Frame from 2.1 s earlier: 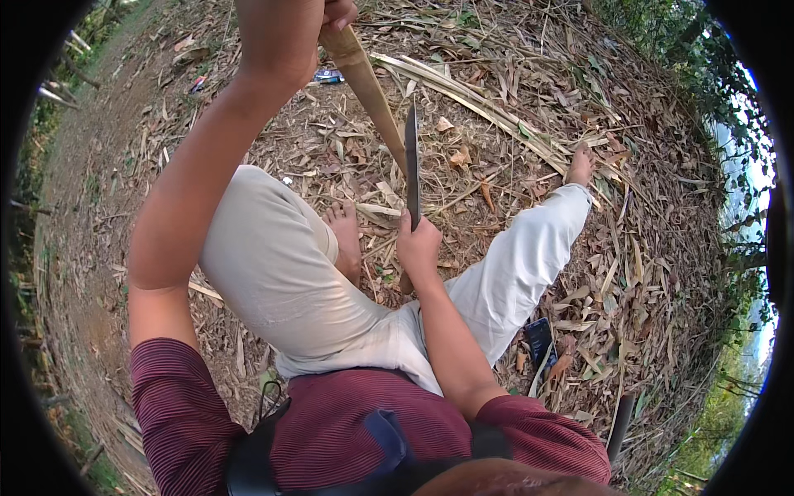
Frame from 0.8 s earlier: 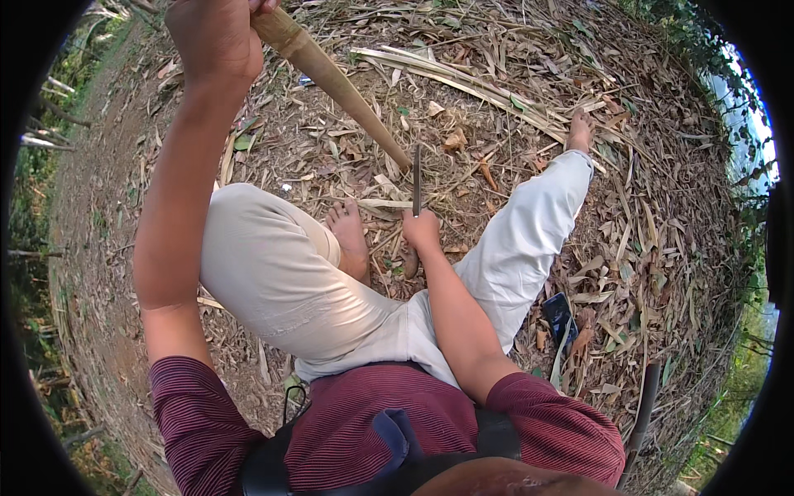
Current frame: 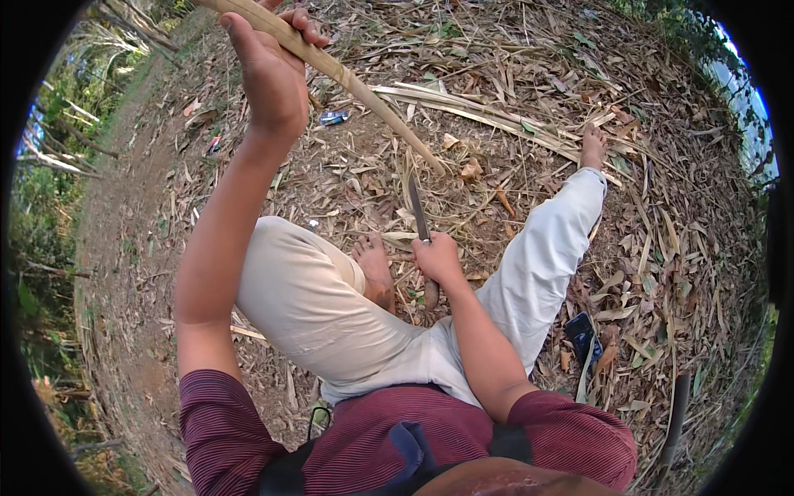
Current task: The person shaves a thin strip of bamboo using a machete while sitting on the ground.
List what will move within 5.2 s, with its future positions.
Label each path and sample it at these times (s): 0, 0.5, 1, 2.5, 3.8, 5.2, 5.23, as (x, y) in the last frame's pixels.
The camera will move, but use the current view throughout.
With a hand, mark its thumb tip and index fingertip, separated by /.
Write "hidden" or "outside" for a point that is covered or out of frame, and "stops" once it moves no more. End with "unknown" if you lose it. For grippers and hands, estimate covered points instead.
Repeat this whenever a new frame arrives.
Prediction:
bamboo strip: (337, 74) (322, 78) (307, 90) (342, 114) (324, 128) stops
machete: (419, 221) (388, 194) (436, 160) (457, 179) (533, 152) (445, 181) (447, 174)
left hand: (236, 3)/outside (254, 11)/(279, 24) (238, 4)/(263, 53) (333, 14)/(292, 94) (293, 65)/(270, 111) (280, 63)/(265, 109) (279, 62)/(264, 108)
right hand: (417, 242)/(418, 248) (408, 247)/(400, 230) (425, 238)/(416, 218) (460, 219)/(449, 235) (455, 244)/(438, 251) (449, 224)/(440, 245) (449, 223)/(438, 244)

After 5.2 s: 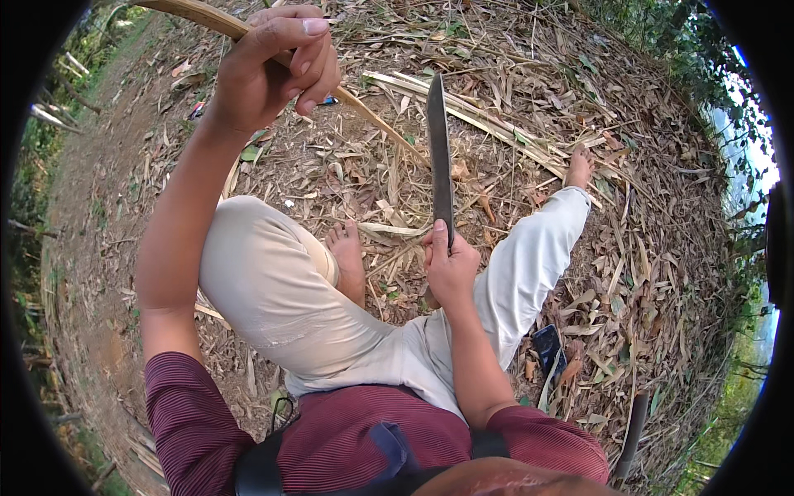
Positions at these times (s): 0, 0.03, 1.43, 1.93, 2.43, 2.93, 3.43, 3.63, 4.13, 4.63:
bamboo strip: (345, 97) (343, 96) (339, 81) (335, 76) (344, 85) (352, 89) (343, 88) (365, 113) (321, 79) (410, 109)
machete: (442, 180) (446, 173) (449, 158) (452, 153) (441, 154) (490, 158) (517, 154) (413, 192) (514, 175) (509, 183)
left hand: (315, 19)/(282, 67) (313, 17)/(282, 66) outside outside outside outside/(314, 4) outside/(298, 8) outside/(315, 18) outside outside/(327, 72)
right hand: (439, 225)/(426, 244) (441, 224)/(425, 244) (432, 234)/(409, 237) (446, 213)/(424, 231) (433, 237)/(411, 245) (454, 255)/(422, 254) (458, 251)/(431, 252) (430, 236)/(421, 249) (467, 238)/(438, 247) (445, 261)/(424, 266)

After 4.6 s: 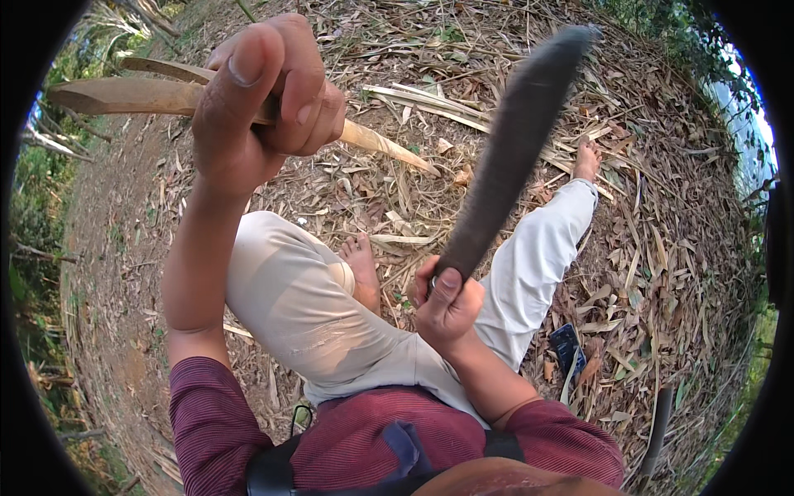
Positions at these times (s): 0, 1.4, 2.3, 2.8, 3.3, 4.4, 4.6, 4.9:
bamboo strip: (352, 133) (304, 108) (292, 106) (303, 109) (298, 111) (306, 128) (306, 123) (308, 118)
machete: (496, 184) (530, 175) (408, 192) (436, 196) (432, 198) (407, 207) (403, 205) (400, 204)
left hand: (213, 39)/(282, 112) (226, 21)/(223, 61) (222, 25)/(216, 63) (238, 25)/(230, 63) (236, 35)/(226, 71) (159, 60)/(219, 46) (159, 45)/(233, 36) (168, 34)/(262, 35)
right hand: (439, 266)/(421, 273) (441, 268)/(420, 269) (419, 254)/(412, 269) (438, 245)/(427, 265) (435, 236)/(428, 257) (413, 246)/(415, 264) (410, 250)/(410, 263) (403, 255)/(402, 267)

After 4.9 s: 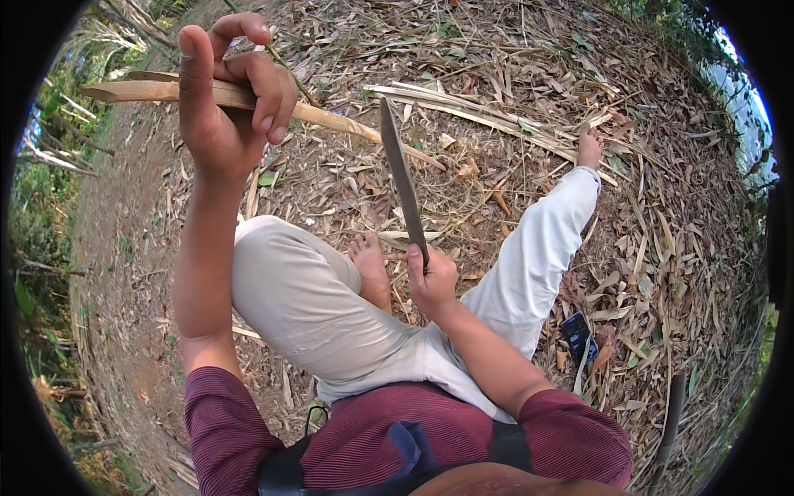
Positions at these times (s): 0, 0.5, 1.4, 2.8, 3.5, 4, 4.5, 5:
bamboo strip: (313, 115) (297, 111) (288, 114) (286, 119) (301, 125) (286, 158) (282, 136) (266, 128)
machete: (407, 198) (409, 191) (440, 195) (387, 185) (446, 207) (421, 200) (429, 215) (435, 189)
left hand: (172, 42)/(263, 38) (203, 25)/(231, 59) (221, 31)/(219, 76) (204, 52)/(196, 101) (199, 51)/(193, 105) (87, 133)/(107, 147) (145, 68)/(158, 77) (182, 20)/(199, 41)
right hand: (413, 249)/(412, 261) (421, 244)/(420, 256) (438, 224)/(436, 245) (403, 227)/(410, 234) (438, 221)/(441, 234) (420, 223)/(423, 237) (426, 235)/(428, 245) (427, 221)/(432, 227)

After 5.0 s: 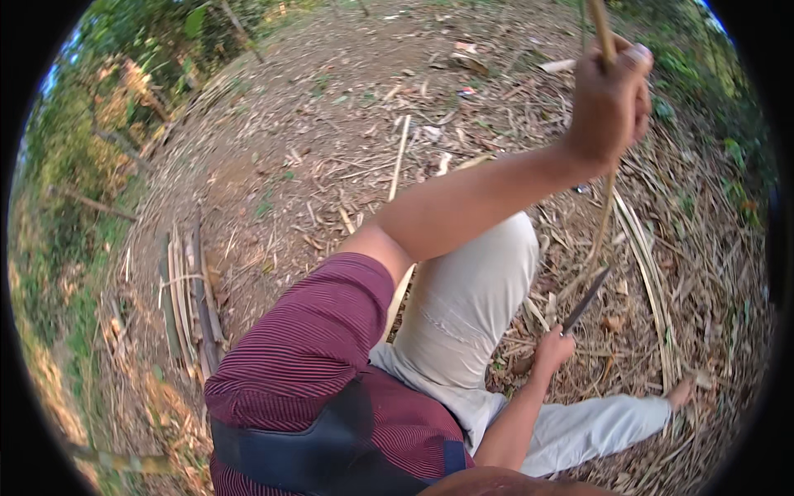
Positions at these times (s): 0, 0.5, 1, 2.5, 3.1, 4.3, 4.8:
bamboo strip: (609, 186) (642, 240) (651, 211) (654, 228) (665, 245) (648, 219) (659, 227)
machete: (581, 308) (607, 309) (600, 277) (691, 340) (654, 361) (583, 307) (604, 282)
left hand: (635, 46)/(629, 74) (753, 177)/(739, 197) (675, 75)/(675, 120) (688, 123)/(688, 152) (703, 145)/(699, 166) (687, 107)/(680, 132) (689, 113)/(684, 135)
right hand: (554, 323)/(550, 329) (589, 325)/(564, 331) (577, 329)/(549, 330) (590, 366)/(567, 347) (589, 365)/(569, 347) (557, 322)/(539, 320) (567, 324)/(541, 328)

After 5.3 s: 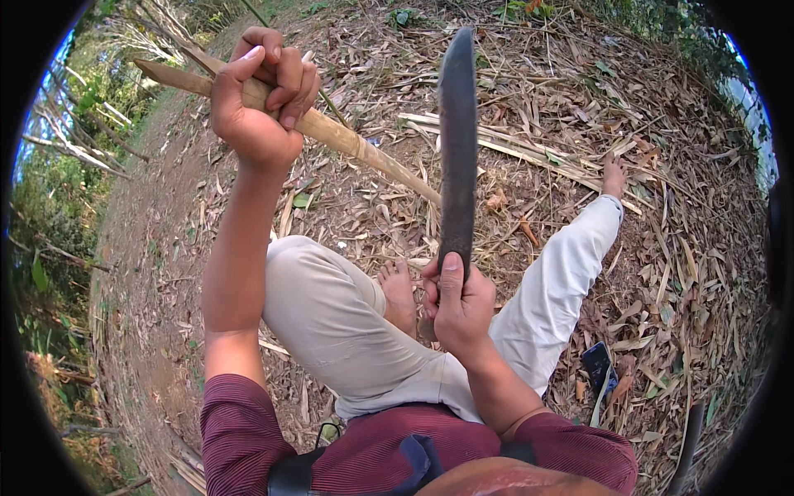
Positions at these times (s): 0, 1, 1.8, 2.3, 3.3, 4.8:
bamboo strip: (330, 133) (332, 143) (333, 134) (333, 138) (327, 146) (355, 146)
machete: (458, 186) (569, 192) (463, 210) (458, 197) (570, 223) (430, 216)
left hand: (249, 51)/(274, 57) (269, 51)/(302, 61) (266, 47)/(292, 55) (274, 59)/(297, 65) (278, 51)/(299, 55) (294, 51)/(306, 53)
right hand: (447, 259)/(426, 272) (518, 260)/(481, 242) (453, 249)/(439, 265) (442, 267)/(432, 277) (462, 291)/(441, 289) (444, 259)/(436, 276)

